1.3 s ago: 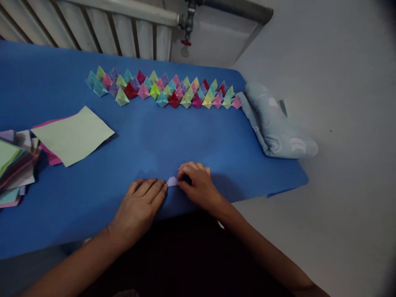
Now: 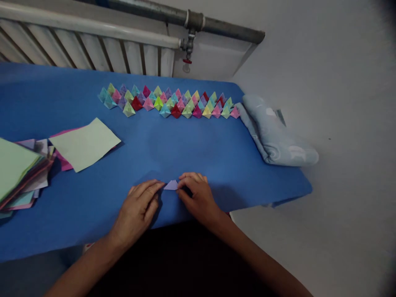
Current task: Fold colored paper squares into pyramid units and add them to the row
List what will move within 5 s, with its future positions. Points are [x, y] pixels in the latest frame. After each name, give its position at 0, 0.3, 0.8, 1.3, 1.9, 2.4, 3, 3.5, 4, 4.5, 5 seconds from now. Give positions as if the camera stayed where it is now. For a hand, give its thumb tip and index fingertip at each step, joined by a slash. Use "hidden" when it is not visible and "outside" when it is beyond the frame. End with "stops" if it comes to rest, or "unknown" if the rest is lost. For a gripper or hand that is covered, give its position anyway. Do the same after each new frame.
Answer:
purple origami pyramid: [171, 186] [165, 151] [160, 144] [161, 144] [159, 142] [160, 143] [157, 137] [154, 136] [158, 147] [161, 148] [162, 148]
left hand: [155, 195]/[165, 184] [157, 143]/[160, 143] [153, 137]/[157, 138] [160, 141]/[161, 142] [159, 140]/[161, 139] [156, 140]/[159, 143] [160, 139]/[154, 138] [153, 133]/[152, 133] [156, 141]/[160, 139] [159, 142]/[160, 149] [159, 142]/[162, 146]
right hand: [179, 188]/[178, 190] [173, 153]/[169, 156] [173, 145]/[164, 144] [164, 142]/[159, 141] [164, 141]/[161, 143] [167, 140]/[164, 143] [168, 137]/[165, 138] [168, 138]/[164, 141] [163, 145]/[160, 143] [164, 143]/[161, 147] [166, 144]/[161, 146]

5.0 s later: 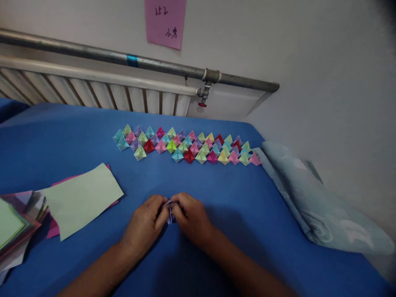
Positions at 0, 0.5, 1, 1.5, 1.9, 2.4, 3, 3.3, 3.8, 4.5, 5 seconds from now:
purple origami pyramid: [170, 211] [170, 213] [169, 207] [167, 200] [170, 199] [168, 211] [171, 207] [169, 214] [169, 217] [171, 211] [171, 205]
left hand: [167, 204]/[170, 206] [167, 204]/[170, 208] [169, 201]/[168, 201] [169, 198]/[164, 194] [175, 203]/[170, 196] [170, 210]/[171, 199] [170, 201]/[171, 200] [167, 204]/[171, 205] [169, 205]/[172, 208] [169, 204]/[173, 209] [161, 199]/[165, 198]
right hand: [174, 204]/[168, 207] [175, 204]/[170, 209] [172, 201]/[168, 201] [165, 208]/[168, 193] [176, 199]/[172, 195] [176, 204]/[170, 202] [176, 202]/[171, 202] [174, 206]/[168, 207] [174, 205]/[171, 213] [176, 201]/[173, 206] [177, 199]/[174, 199]

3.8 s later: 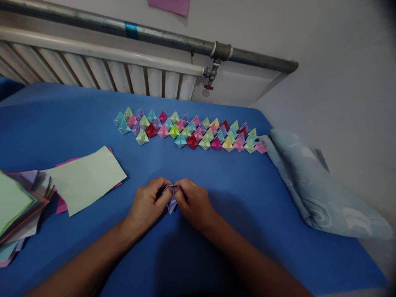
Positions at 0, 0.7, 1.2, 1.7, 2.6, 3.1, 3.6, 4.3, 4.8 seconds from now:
purple origami pyramid: [172, 199] [174, 194] [174, 188] [176, 189] [177, 188] [178, 189] [178, 189] [176, 188] [173, 172]
left hand: [172, 188]/[175, 191] [173, 187]/[176, 192] [164, 182]/[168, 181] [165, 188]/[170, 189] [169, 197]/[174, 196] [168, 198]/[175, 197] [173, 184]/[170, 188] [168, 181]/[169, 186] [183, 215]/[184, 222]
right hand: [177, 188]/[174, 195] [179, 184]/[175, 189] [180, 183]/[177, 183] [189, 189]/[183, 191] [187, 197]/[179, 196] [188, 196]/[177, 193] [183, 183]/[182, 185] [178, 197]/[179, 203] [176, 180]/[172, 183]

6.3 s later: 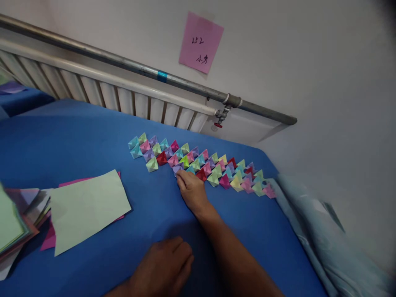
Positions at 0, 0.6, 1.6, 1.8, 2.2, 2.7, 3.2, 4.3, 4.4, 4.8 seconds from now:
stack of colored paper: [12, 224] [12, 224] [12, 224] [12, 224] [12, 224] [12, 224] [12, 224] outside outside outside
left hand: [188, 254]/[187, 265] [190, 264]/[185, 278] [182, 253]/[180, 259] [185, 251]/[183, 250] [176, 241]/[174, 235] outside/[110, 295] outside unknown
right hand: [178, 176]/[174, 177] [166, 195]/[164, 195] [183, 220]/[177, 223] [189, 241]/[183, 238] [183, 251]/[182, 246] [185, 279]/[185, 267] [186, 280]/[183, 271] [193, 268]/[186, 267] [191, 270]/[185, 266] [187, 271]/[185, 262]

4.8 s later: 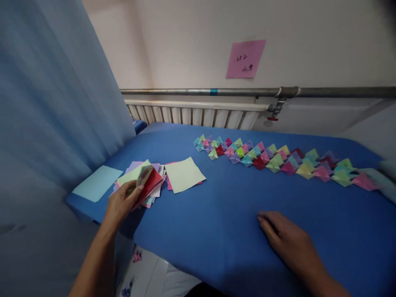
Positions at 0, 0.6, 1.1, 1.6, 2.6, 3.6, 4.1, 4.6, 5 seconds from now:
left hand: [141, 185]/[139, 183] [135, 187]/[130, 200] [134, 187]/[125, 177] [145, 189]/[141, 179] [144, 187]/[143, 179] [153, 187]/[146, 183] [143, 184]/[143, 183] [131, 184]/[136, 189] [132, 185]/[138, 188]
right hand: [259, 217]/[255, 218] [263, 217]/[256, 219] [258, 217]/[254, 217] [258, 218]/[255, 217] [259, 217]/[254, 216] [264, 216]/[257, 217] [259, 217]/[254, 216] [257, 218]/[255, 218] [162, 190]/[158, 190]

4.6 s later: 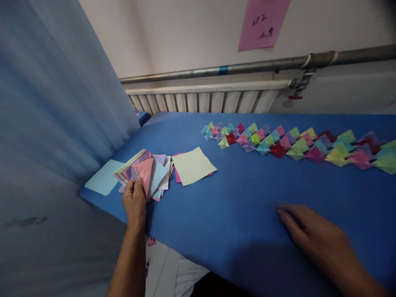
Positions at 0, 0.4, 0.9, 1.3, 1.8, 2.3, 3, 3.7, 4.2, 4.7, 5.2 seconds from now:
pink paper square: [144, 172] [146, 172] hidden hidden hidden [150, 169] [240, 191] [326, 228] [318, 258] [299, 246] [297, 246]
left hand: [139, 178]/[144, 183] [140, 179]/[146, 181] [140, 178]/[146, 181] [139, 178]/[144, 182] [156, 178]/[148, 175] [138, 179]/[140, 178] [163, 184]/[161, 183] [296, 197]/[279, 182] [281, 267]/[283, 260] [268, 237]/[265, 215] [299, 271]/[300, 261]
right hand: [279, 212]/[275, 211] [170, 185]/[166, 185] [151, 172]/[154, 177] [162, 172]/[165, 178] [156, 170]/[162, 177] [153, 172]/[158, 179] [271, 196]/[275, 200] outside outside [343, 265]/[326, 232] [333, 258]/[314, 236]

